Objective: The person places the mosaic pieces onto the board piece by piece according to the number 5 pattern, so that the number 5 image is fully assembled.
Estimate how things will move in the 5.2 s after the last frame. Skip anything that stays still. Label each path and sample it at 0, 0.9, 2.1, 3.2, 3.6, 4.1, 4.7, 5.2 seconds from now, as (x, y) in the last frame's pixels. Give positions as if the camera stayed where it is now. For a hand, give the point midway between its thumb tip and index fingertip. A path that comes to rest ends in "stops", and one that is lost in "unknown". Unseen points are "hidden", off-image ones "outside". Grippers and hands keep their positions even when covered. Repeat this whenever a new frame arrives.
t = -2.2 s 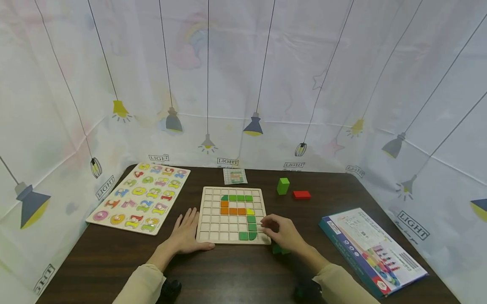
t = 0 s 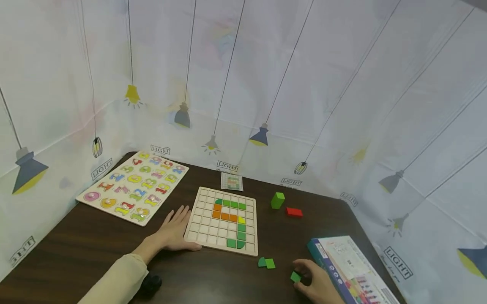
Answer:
dark green square tile: (295, 277) (267, 256) (223, 240) stops
right hand: (300, 270) (275, 251) (233, 235) (250, 230) (261, 240) (267, 253) stops

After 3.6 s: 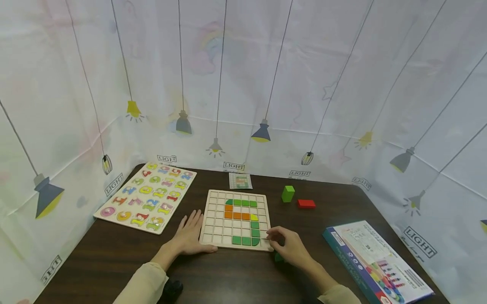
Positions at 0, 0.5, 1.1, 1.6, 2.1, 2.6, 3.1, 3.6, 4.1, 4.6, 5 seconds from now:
dark green quarter-circle tile: (278, 258) (278, 258) (278, 257) (277, 254) (271, 248) (255, 240) (234, 238) (230, 238) stops
right hand: (276, 235) (284, 248) (286, 250) (284, 247) (279, 241) (263, 234) (243, 231) (238, 232) (231, 235) (233, 234) (238, 232)

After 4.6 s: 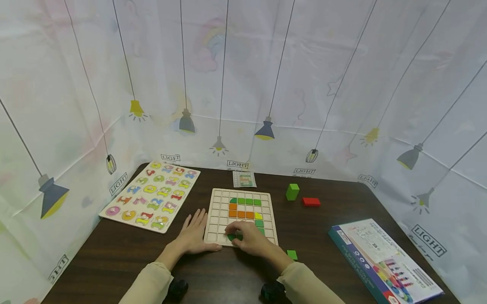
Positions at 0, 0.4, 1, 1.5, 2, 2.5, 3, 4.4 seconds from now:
light green square tile: (292, 255) (292, 255) (292, 255) (292, 255) (291, 254) (291, 253) (283, 243) (233, 228)
right hand: (237, 233) (243, 231) (280, 231) (295, 244) (296, 248) (296, 248) (289, 237) (241, 223)

